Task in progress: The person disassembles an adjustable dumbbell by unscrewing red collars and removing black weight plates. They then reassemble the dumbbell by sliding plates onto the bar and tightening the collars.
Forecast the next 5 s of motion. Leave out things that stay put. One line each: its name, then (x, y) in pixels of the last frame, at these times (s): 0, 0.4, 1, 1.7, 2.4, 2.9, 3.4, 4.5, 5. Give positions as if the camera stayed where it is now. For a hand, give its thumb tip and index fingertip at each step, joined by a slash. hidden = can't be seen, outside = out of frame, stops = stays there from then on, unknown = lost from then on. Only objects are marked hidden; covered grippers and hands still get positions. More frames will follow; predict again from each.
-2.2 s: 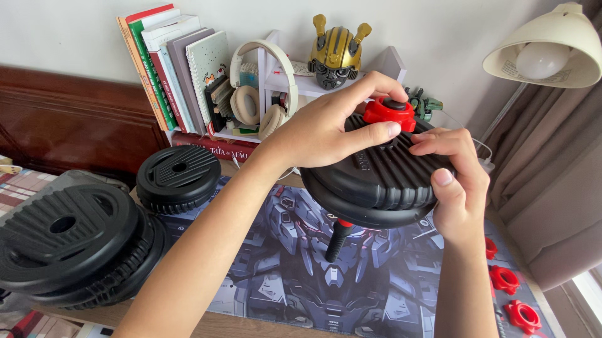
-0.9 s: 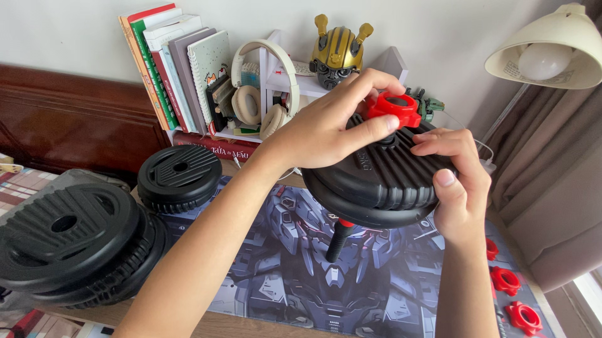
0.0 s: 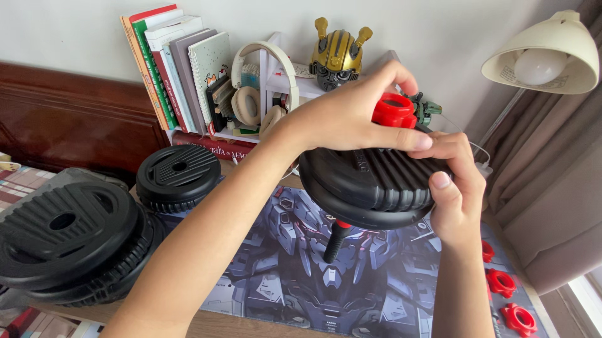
red star-shaped collar: (394, 111) (389, 109) (400, 106) (401, 104) (402, 105) (400, 103) (400, 103) (576, 301) outside
black ribbed weight plate: (376, 164) (374, 164) (383, 163) (386, 163) (386, 165) (385, 163) (383, 162) (372, 151) (362, 141)
black smooth-rimmed weight plate: (365, 211) (364, 209) (371, 209) (375, 211) (374, 213) (374, 213) (373, 212) (355, 202) (344, 187)
black and red dumbbell bar: (342, 225) (343, 224) (347, 221) (346, 222) (347, 224) (346, 223) (345, 223) (358, 223) (362, 216)
left hand: (413, 143)/(406, 94) (401, 136)/(403, 98) (408, 138)/(378, 91) (409, 145)/(395, 85) (409, 147)/(383, 82) (409, 145)/(382, 80) (406, 143)/(380, 80) (395, 139)/(383, 108) (379, 123)/(375, 107)
right hand: (438, 174)/(417, 159) (434, 170)/(418, 157) (392, 129)/(399, 93) (424, 120)/(415, 79) (410, 119)/(402, 85) (408, 115)/(405, 82) (425, 116)/(409, 78) (569, 314)/(587, 289) outside/(561, 337)

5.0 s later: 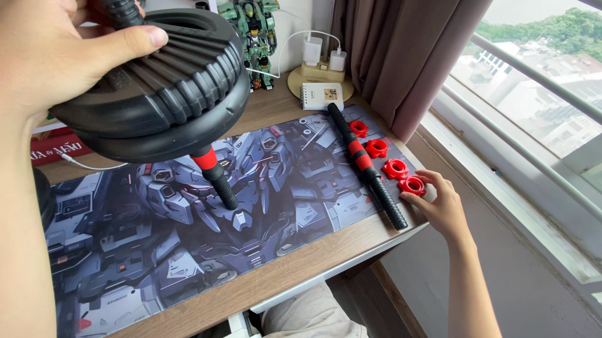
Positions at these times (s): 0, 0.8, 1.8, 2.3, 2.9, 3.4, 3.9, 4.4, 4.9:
red star-shaped collar: (412, 187) hidden hidden hidden hidden (396, 192) stops
black ribbed weight plate: (150, 70) (152, 82) (164, 85) (156, 73) (164, 63) (164, 57) outside outside outside
black smooth-rimmed weight plate: (165, 136) (192, 149) (207, 160) (204, 142) (215, 140) (229, 145) (209, 106) stops
black and red dumbbell bar: (205, 160) (193, 173) (196, 185) (199, 168) (206, 170) (215, 181) (207, 166) stops
left hand: (156, 39)/(141, 17) (177, 51)/(147, 23) (186, 68)/(123, 25) (146, 62)/(119, 90) (132, 29)/(150, 55) (93, 5)/outside outside outside outside
right hand: (405, 197)/(420, 175) (259, 63)/outside (172, 25)/(167, 25) (211, 8)/(193, 27) (256, 0)/(209, 34) (270, 59)/(243, 55) (253, 87)/(246, 62) (249, 85)/(241, 60) (247, 83)/(236, 59)

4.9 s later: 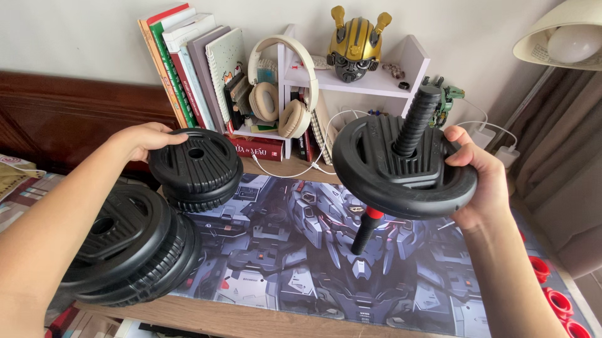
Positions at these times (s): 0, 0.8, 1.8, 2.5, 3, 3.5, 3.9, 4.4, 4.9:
black smooth-rimmed weight plate: (404, 164) (405, 168) (401, 166) (413, 79) (296, 73) (212, 139) (207, 139) (204, 147) (198, 147)
black and red dumbbell bar: (374, 212) (377, 217) (378, 218) (369, 197) (282, 222) (249, 223) (253, 213) stops
left hand: (182, 136)/(181, 144) (284, 96)/(266, 81) (389, 214)/(385, 204) (383, 210)/(368, 193) (304, 228)/(295, 217) (275, 228)/(266, 217) (278, 219)/(268, 208) stops
right hand: (452, 159)/(451, 136) (451, 162)/(449, 136) (459, 156)/(421, 181) (499, 71)/(440, 68) (346, 69)/(319, 75) (245, 133)/(235, 142) (232, 132)/(220, 142) (234, 144)/(233, 148) (232, 143)/(232, 146)

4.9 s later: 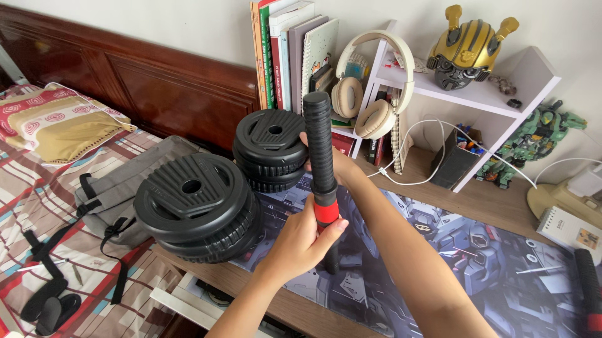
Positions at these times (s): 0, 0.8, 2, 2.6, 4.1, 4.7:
black and red dumbbell bar: (326, 212) (518, 272) (561, 317) (572, 321) stops
left hand: (344, 223)/(333, 211) (543, 275)/(514, 282) outside/(535, 266) (429, 236)/(410, 245) (366, 164)/(375, 171) (285, 128)/(264, 97)
right hand: (304, 137)/(301, 139) outside outside (518, 280)/(524, 309) (558, 241)/(518, 214) (344, 154)/(337, 159)

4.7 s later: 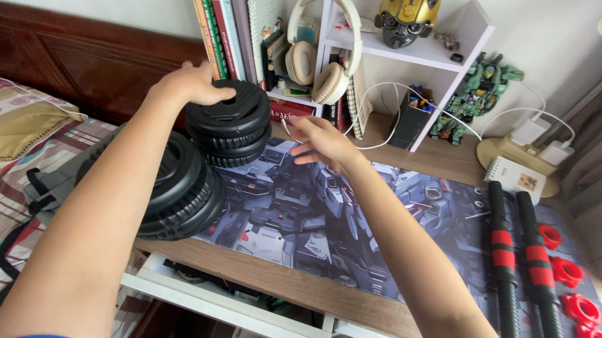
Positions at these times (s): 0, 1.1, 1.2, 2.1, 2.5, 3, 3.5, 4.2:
black smooth-rimmed weight plate: (227, 103) (323, 104) (351, 114) (363, 170) (345, 158) (354, 163) (378, 162) (374, 180)
black and red dumbbell bar: (502, 249) (502, 249) (502, 249) (499, 245) (427, 236) (429, 229) (402, 203) (409, 201)
left hand: (236, 98)/(212, 66) (310, 83)/(303, 88) (331, 91)/(333, 94) (338, 150)/(340, 152) (330, 142)/(320, 140) (356, 152)/(339, 142) (382, 173)/(367, 150) (352, 183)/(359, 166)
right hand: (294, 118)/(291, 125) (355, 103)/(340, 107) (383, 108)/(368, 113) (484, 255)/(510, 235) (439, 256)/(436, 218) (435, 246)/(431, 211) (402, 217)/(407, 194) (402, 211)/(412, 197)

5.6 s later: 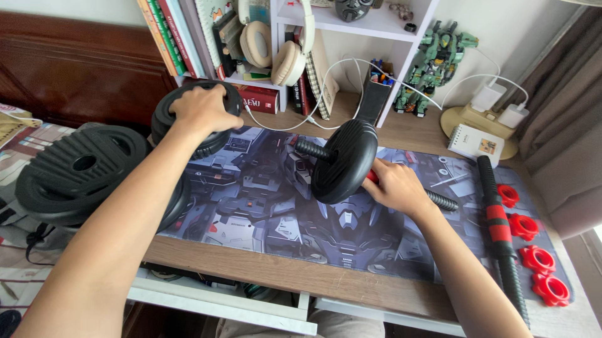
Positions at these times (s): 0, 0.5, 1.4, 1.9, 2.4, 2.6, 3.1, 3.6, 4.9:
black ribbed weight plate: (196, 111) (296, 126) (315, 141) (332, 145) (332, 146) (335, 148) (334, 148) (330, 148) (320, 148)
black smooth-rimmed weight plate: (344, 161) (345, 162) (346, 154) (355, 155) (350, 156) (352, 157) (353, 157) (355, 158) (352, 165)
black and red dumbbell bar: (373, 176) (376, 175) (373, 171) (375, 168) (382, 171) (383, 173) (385, 172) (384, 174) (378, 176)
red star-shaped collar: (523, 226) (523, 226) (523, 226) (523, 226) (523, 226) (523, 226) (523, 223) (409, 122) (294, 131)
left hand: (235, 126)/(221, 94) (296, 115)/(298, 108) (335, 125)/(327, 121) (320, 139)/(307, 123) (314, 142)/(311, 136) (316, 143)/(313, 138) (317, 143)/(313, 138) (317, 143)/(309, 139) (303, 137)/(298, 116)
right hand: (360, 180)/(370, 170) (362, 181)/(372, 168) (361, 174)/(372, 164) (360, 175)/(372, 162) (485, 192)/(493, 179) (533, 227)/(549, 214) (515, 231)/(524, 219) (414, 150)/(423, 109) (348, 128)/(360, 99)

